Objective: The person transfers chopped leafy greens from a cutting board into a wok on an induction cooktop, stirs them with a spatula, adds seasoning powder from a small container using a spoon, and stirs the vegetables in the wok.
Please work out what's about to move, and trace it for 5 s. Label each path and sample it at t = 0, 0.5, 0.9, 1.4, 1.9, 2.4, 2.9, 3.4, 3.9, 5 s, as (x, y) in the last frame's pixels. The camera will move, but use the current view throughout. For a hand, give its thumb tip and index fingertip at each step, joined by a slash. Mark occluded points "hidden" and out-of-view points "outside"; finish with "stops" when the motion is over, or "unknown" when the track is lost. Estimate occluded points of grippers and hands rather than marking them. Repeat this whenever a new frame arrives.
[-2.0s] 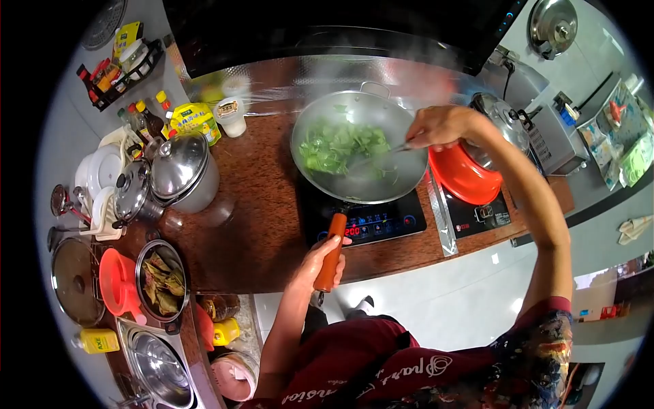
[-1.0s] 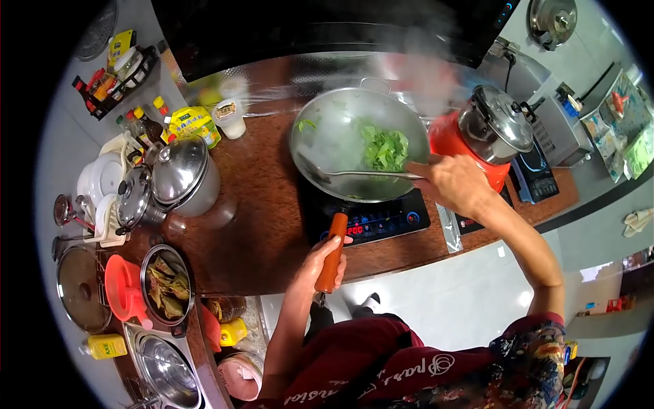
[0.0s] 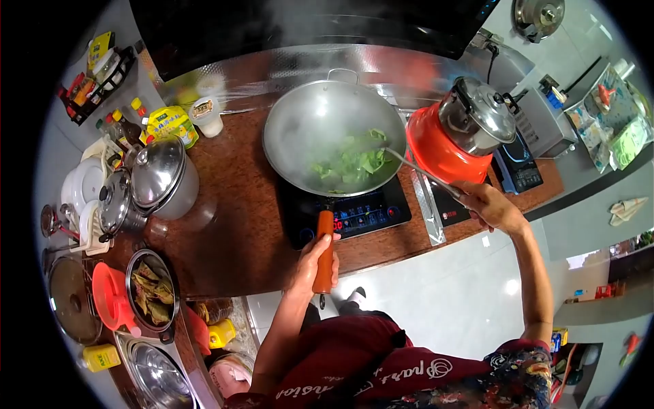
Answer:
metal spatula: (409, 165) (374, 180) (396, 149) (401, 174) (381, 166) (409, 139) (388, 121) (393, 143) (360, 109) (345, 96)
steel wok with orange handle: (334, 138) (334, 139) (334, 139) (332, 139) (347, 145) (343, 142) (326, 142) (321, 141) hidden (320, 141)
chopped leafy greens: (353, 162) (334, 149) (331, 152) (325, 162) (325, 151) (330, 150) (308, 148) (305, 149) (309, 137) (301, 139)
right hand: (463, 198)/(454, 191) (395, 196)/(391, 187) (420, 167)/(416, 160) (443, 198)/(436, 191) (387, 173)/(386, 172) (461, 152)/(448, 137) (415, 94)/(395, 94) (439, 124)/(414, 125) (405, 100)/(388, 91) (391, 93)/(381, 85)

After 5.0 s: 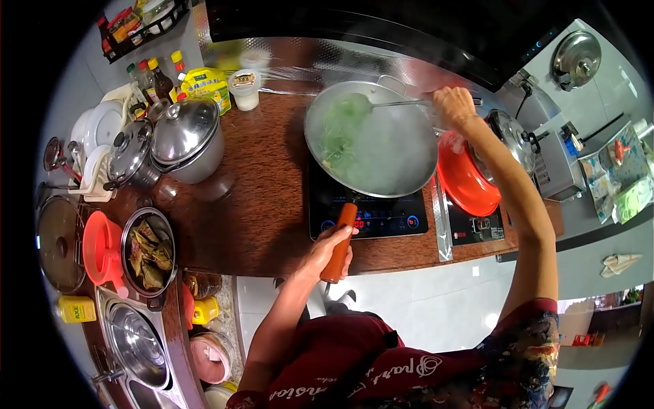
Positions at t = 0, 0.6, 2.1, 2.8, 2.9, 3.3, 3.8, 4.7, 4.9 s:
metal spatula: (396, 103) (451, 149) (425, 141) (435, 163) (415, 150) (404, 187) (430, 178) (421, 188) (439, 199)
steel wok with orange handle: (371, 139) (375, 140) (377, 139) (383, 140) stops
chopped leafy greens: (344, 133) (364, 165) (367, 154) (378, 160) (379, 159) (391, 162) (388, 173) (390, 168) (398, 167)
right hand: (439, 111)/(431, 102) (500, 140)/(484, 127) (438, 137)/(436, 140) (454, 184)/(447, 184) (431, 168)/(425, 165) (421, 202)/(415, 202) (449, 196)/(444, 189) (432, 205)/(428, 196) (474, 229)/(467, 215)

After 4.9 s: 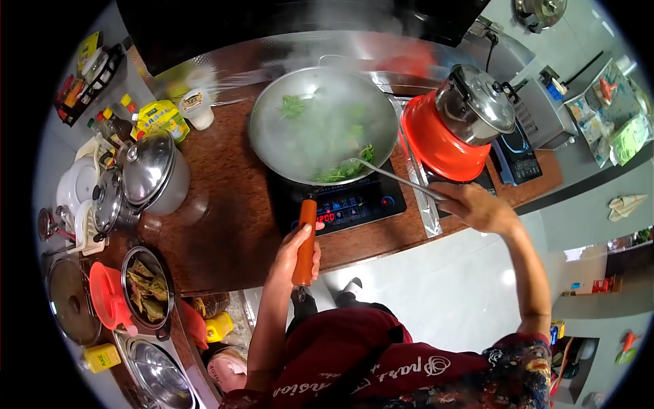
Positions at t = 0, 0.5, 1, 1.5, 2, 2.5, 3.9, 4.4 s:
metal spatula: (396, 178) (373, 153) (383, 134) (395, 156) (369, 142) (389, 141) (405, 155) (378, 152)
chopped leafy greens: (342, 153) (327, 135) (316, 137) (320, 153) (320, 140) (324, 145) (323, 147) (330, 147)
right hand: (443, 205)/(433, 190) (376, 162)/(376, 149) (408, 156)/(404, 142) (432, 178)/(428, 170) (377, 151)/(380, 145) (421, 165)/(419, 153) (442, 174)/(441, 167) (384, 160)/(384, 149)

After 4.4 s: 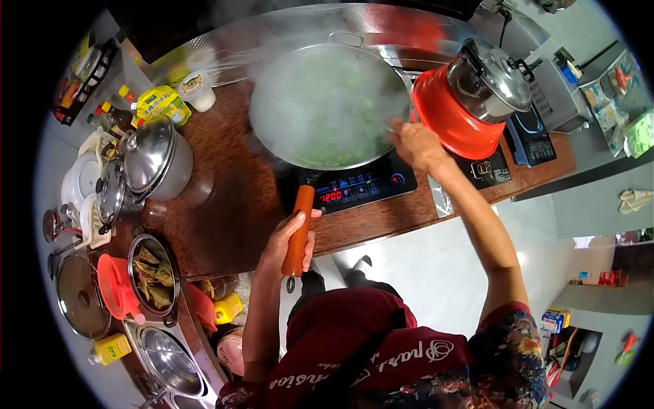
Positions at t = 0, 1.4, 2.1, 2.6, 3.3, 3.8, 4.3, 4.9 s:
metal spatula: (386, 127) (378, 136) (380, 129) (390, 116) (408, 103) (378, 90) (384, 102) (348, 84)
steel wok with orange handle: (331, 107) (326, 106) (326, 110) (321, 111) (320, 106) (314, 110) stops
chopped leafy greens: (335, 123) (349, 132) (332, 121) (329, 121) (329, 139) (322, 139) (314, 133) (306, 148)
right hand: (392, 135)/(393, 124) (387, 147)/(391, 143) (383, 138)/(391, 130) (414, 137)/(416, 128) (473, 109)/(458, 95) (423, 66)/(398, 65) (420, 86)/(417, 84) (404, 83)/(369, 73)

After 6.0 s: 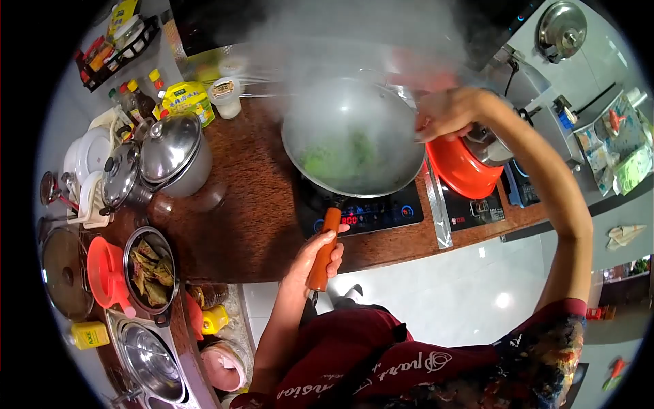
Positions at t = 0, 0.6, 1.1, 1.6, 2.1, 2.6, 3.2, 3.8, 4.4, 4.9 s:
metal spatula: (414, 140) (391, 114) (440, 146) (386, 117) (394, 137) (376, 138) (431, 157) (362, 143) (384, 133) (413, 177)
steel wok with orange handle: (353, 138) (357, 138) (356, 137) (352, 138) (354, 138) (356, 138) (360, 137) (360, 138) (366, 139) (366, 138)
chopped leafy greens: (339, 156) (355, 148) (353, 154) (330, 145) (333, 157) (342, 152) (345, 153) (344, 151) (353, 154) (356, 153)
right hand: (425, 138)/(427, 137) (411, 120)/(416, 118) (482, 129)/(483, 122) (420, 113)/(421, 106) (433, 138)/(430, 124) (412, 129)/(414, 128) (455, 168)/(454, 178) (381, 167)/(376, 156) (409, 162)/(407, 148) (445, 207)/(439, 190)

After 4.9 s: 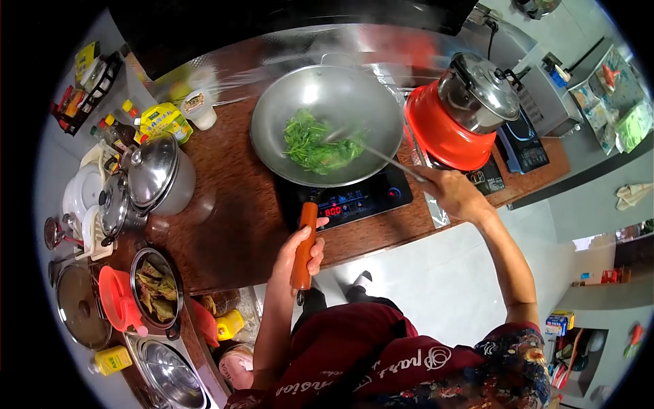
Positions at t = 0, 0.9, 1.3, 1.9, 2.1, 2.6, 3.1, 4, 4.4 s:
metal spatula: (386, 158) (395, 157) (383, 165) (376, 142) (382, 150) (393, 150) (389, 145) (420, 163) (420, 163)
steel wok with orange handle: (327, 126) (328, 127) (326, 126) (329, 126) (329, 126) (331, 126) (335, 126) (342, 125) (342, 125)
chopped leafy greens: (321, 143) (319, 136) (317, 134) (327, 145) (328, 144) (328, 143) (327, 144) (341, 142) (341, 142)
right hand: (426, 186)/(417, 168) (429, 171)/(425, 162) (423, 184)/(415, 170) (407, 163)/(406, 154) (413, 175)/(413, 165) (420, 173)/(417, 163) (408, 169)/(410, 165) (397, 223)/(392, 215) (379, 204)/(376, 199)

